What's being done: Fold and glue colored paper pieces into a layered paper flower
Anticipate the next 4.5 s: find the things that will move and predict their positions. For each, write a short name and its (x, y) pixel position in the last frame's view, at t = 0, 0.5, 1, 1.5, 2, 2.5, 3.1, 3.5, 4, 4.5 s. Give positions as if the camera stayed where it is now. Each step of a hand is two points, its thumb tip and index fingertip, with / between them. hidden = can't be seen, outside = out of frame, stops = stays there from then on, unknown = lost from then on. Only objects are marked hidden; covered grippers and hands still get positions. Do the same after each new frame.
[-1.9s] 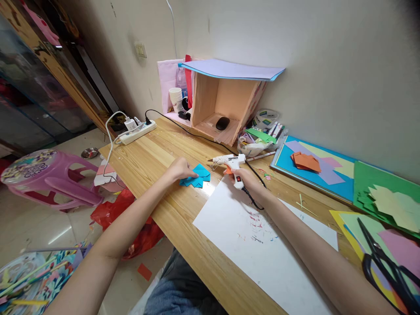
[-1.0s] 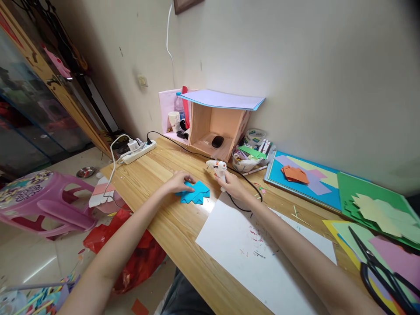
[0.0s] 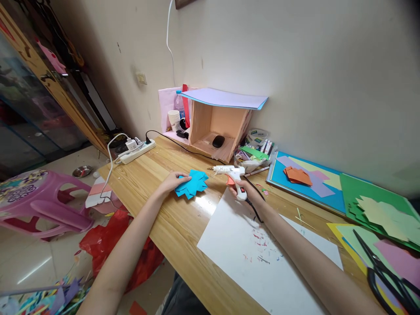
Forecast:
white hot glue gun: (232, 173) (224, 180) stops
right hand: (235, 180)/(229, 189) (227, 187)/(221, 196) (227, 185)/(222, 194) (227, 187)/(222, 196) stops

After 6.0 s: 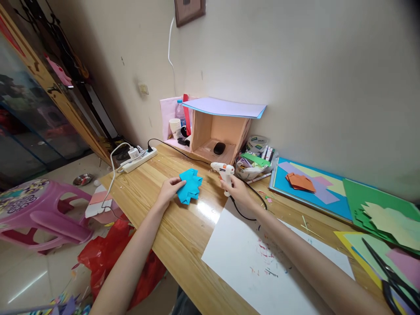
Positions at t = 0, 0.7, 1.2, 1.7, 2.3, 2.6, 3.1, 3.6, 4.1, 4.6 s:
blue folded paper piece: (190, 186) (237, 210) (286, 223) (269, 202) (286, 202) (282, 212) (276, 219) (270, 221) (263, 210) (261, 209)
orange folded paper piece: (301, 181) (301, 181) (301, 181) (301, 181) (301, 181) (301, 181) (301, 181) (301, 181) (295, 176) (323, 173)
left hand: (188, 181)/(186, 182) (240, 200)/(237, 202) (289, 213)/(281, 215) (267, 198)/(263, 197) (297, 224)/(288, 189) (280, 209)/(271, 206) (278, 215)/(267, 216) (279, 213)/(266, 217) (268, 201)/(259, 204) (264, 199)/(256, 202)
right hand: (221, 181)/(223, 184) (251, 192)/(248, 186) (313, 195)/(307, 198) (318, 189)/(309, 190) (309, 201)/(312, 208) (307, 207)/(309, 215) (296, 213)/(296, 215) (302, 188)/(289, 191) (290, 179)/(296, 179) (351, 173)/(333, 173)

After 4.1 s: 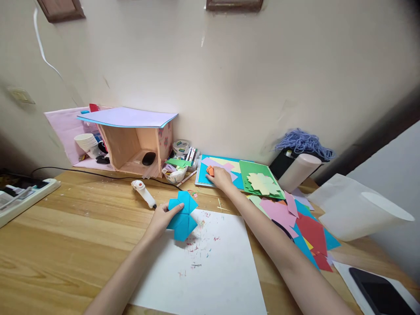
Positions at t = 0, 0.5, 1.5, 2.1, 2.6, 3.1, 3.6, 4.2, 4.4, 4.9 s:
blue folded paper piece: (182, 214) (182, 213) (178, 207) (180, 207) (180, 208) stops
orange folded paper piece: (211, 171) (217, 166) (196, 192) (194, 194) (194, 195) stops
right hand: (207, 175)/(212, 173) (226, 163)/(220, 165) (203, 196)/(209, 197) (197, 196)/(197, 198) (196, 199)/(195, 200) (196, 201)/(192, 199) stops

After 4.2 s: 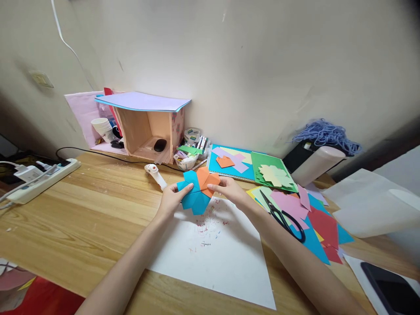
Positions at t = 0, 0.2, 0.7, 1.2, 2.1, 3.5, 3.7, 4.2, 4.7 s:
blue folded paper piece: (194, 192) (194, 193) (193, 194) (197, 195) (199, 198) (129, 215) (110, 211) (121, 203) (121, 204)
orange folded paper piece: (208, 181) (208, 182) (208, 182) (214, 188) (216, 189) (140, 237) (125, 228) (135, 216) (134, 216)
right hand: (208, 185)/(203, 183) (208, 185)/(203, 183) (208, 187)/(203, 184) (206, 191)/(207, 189) (208, 193)/(210, 191) (141, 227)/(139, 229) (133, 220)/(122, 223) (167, 189)/(160, 181) (155, 184)/(158, 182)

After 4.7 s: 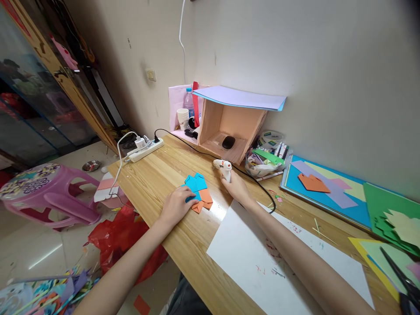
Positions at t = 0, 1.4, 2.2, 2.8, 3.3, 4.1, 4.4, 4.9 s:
white hot glue gun: (224, 168) (227, 186) (220, 190) (220, 189) (221, 190) (224, 190) (229, 184) (234, 179)
right hand: (223, 178)/(225, 177) (228, 200)/(234, 208) (223, 203)/(227, 211) (222, 202)/(229, 212) (223, 204)/(229, 211) (226, 204)/(227, 210) (230, 198)/(237, 206) (234, 191)/(240, 200)

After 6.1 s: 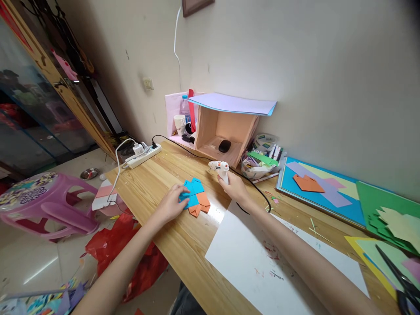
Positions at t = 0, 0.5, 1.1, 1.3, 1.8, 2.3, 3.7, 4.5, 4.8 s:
blue folded paper piece: (192, 190) (191, 188) (196, 203) (224, 209) (263, 227) (265, 222) (260, 213) (264, 212) (271, 217)
orange folded paper piece: (200, 204) (202, 201) (211, 194) (243, 197) (278, 208) (269, 198) (263, 191) (260, 188) (267, 191)
orange folded paper piece: (308, 184) (308, 184) (308, 184) (308, 184) (308, 184) (315, 176) (297, 241) (319, 212) (304, 209)
left hand: (189, 201)/(191, 192) (190, 208)/(193, 201) (195, 189)/(197, 190) (231, 198)/(225, 199) (277, 211)/(258, 210) (266, 204)/(257, 206) (263, 197)/(254, 196) (261, 195)/(255, 193) (264, 197)/(255, 205)
right hand: (220, 179)/(221, 180) (220, 185)/(224, 173) (212, 195)/(215, 196) (241, 196)/(246, 199) (293, 193)/(291, 197) (310, 179)/(315, 175) (296, 240)/(295, 224) (334, 221)/(323, 219) (315, 215)/(308, 217)

